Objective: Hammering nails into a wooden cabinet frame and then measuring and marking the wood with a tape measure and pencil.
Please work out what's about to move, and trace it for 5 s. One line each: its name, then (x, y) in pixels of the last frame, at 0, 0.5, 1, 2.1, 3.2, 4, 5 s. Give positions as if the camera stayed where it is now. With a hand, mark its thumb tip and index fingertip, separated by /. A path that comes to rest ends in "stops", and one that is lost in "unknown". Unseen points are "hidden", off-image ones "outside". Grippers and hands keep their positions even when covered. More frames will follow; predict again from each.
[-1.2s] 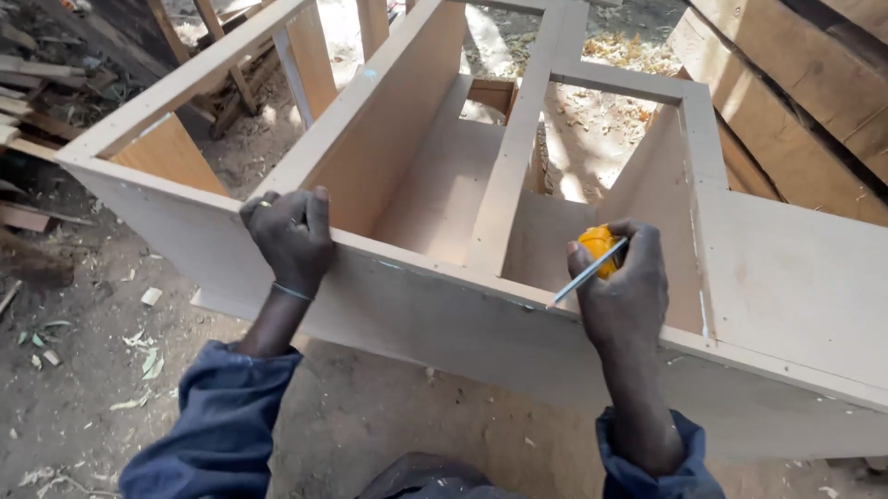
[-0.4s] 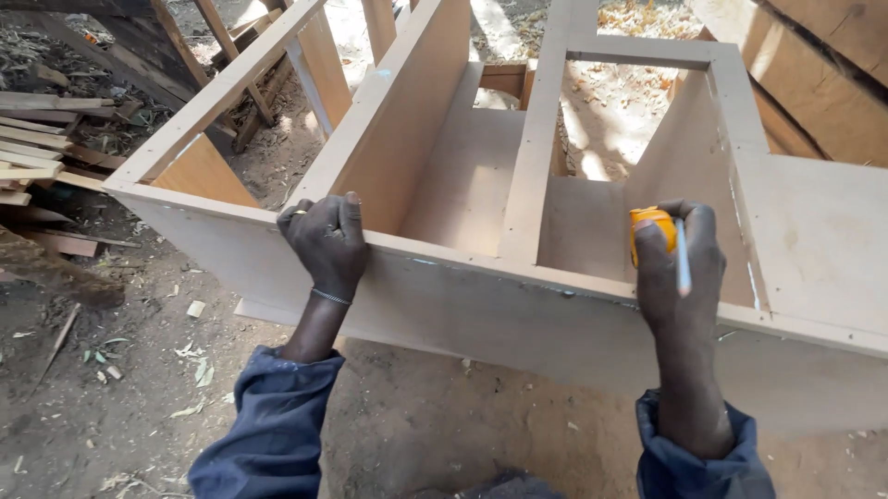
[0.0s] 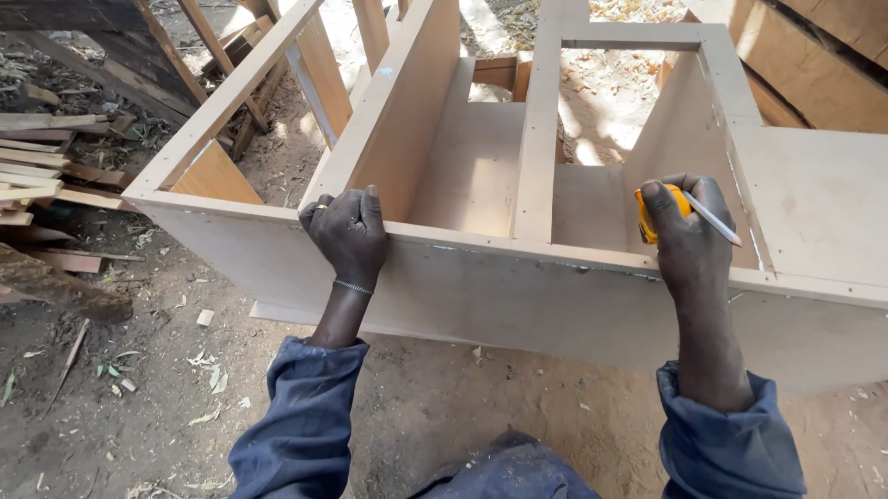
yellow tape measure: (660, 212) (662, 219) (622, 245) (507, 391) (587, 437) (518, 367) (536, 323)
light blue pencil: (710, 218) (707, 227) (711, 284) (519, 433) hidden (517, 328) (525, 285)
left hand: (364, 188)/(368, 220) (371, 188)/(373, 215) (472, 261)/(465, 232) (504, 414)/(468, 413) (214, 329)/(193, 334) (472, 322)/(480, 326) (500, 281)/(513, 287)
right hand: (649, 184)/(659, 195) (651, 205)/(655, 195) (621, 239)/(633, 204) (491, 394)/(493, 381) (563, 400)/(572, 419) (498, 328)/(511, 346) (508, 286)/(522, 292)

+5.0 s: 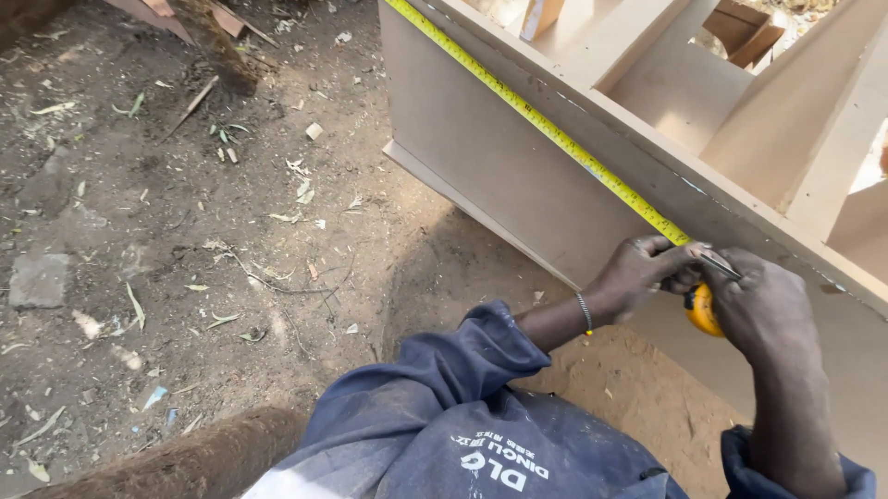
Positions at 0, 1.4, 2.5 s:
yellow tape measure: (705, 308) (790, 321) (610, 350)
light blue pencil: (717, 266) (648, 186) (555, 259)
left hand: (697, 248)/(698, 261) (670, 282)/(677, 309) (599, 303)/(602, 325)
right hand: (704, 257)/(700, 270) (625, 184)/(621, 172) (529, 247)/(534, 240)

